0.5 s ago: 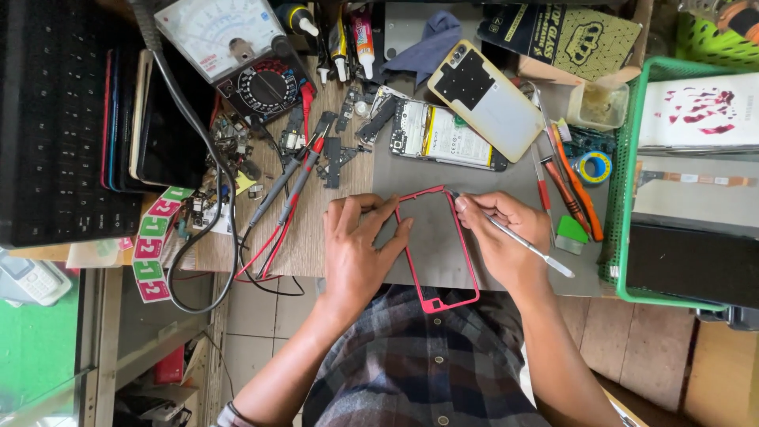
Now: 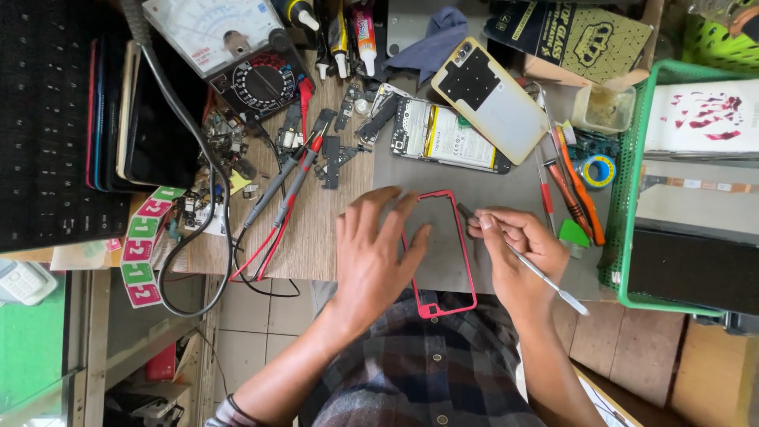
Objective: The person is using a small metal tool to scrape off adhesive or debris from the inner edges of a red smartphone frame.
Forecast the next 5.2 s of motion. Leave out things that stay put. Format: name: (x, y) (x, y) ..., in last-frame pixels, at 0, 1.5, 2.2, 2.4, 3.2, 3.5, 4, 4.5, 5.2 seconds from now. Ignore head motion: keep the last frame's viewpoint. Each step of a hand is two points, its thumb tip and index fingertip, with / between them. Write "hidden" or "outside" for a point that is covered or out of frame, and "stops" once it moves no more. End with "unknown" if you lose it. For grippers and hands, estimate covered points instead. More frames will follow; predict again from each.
slim metal scraping tool: (524, 261) (490, 267) (487, 266) (492, 267) (509, 266) (496, 265) (497, 264) (485, 265) (500, 263)
left hand: (425, 226)/(415, 195) (459, 254)/(448, 204) (456, 250)/(447, 203) (458, 251)/(447, 204) (464, 253)/(447, 205) (463, 253)/(447, 204) (460, 253)/(448, 203) (455, 248)/(449, 204) (461, 253)/(447, 205)
right hand: (486, 218)/(483, 211) (467, 225)/(462, 231) (464, 222)/(459, 227) (466, 224)/(461, 230) (475, 223)/(470, 226) (467, 226)/(462, 229) (466, 218)/(464, 226) (463, 216)/(457, 223) (470, 219)/(466, 227)

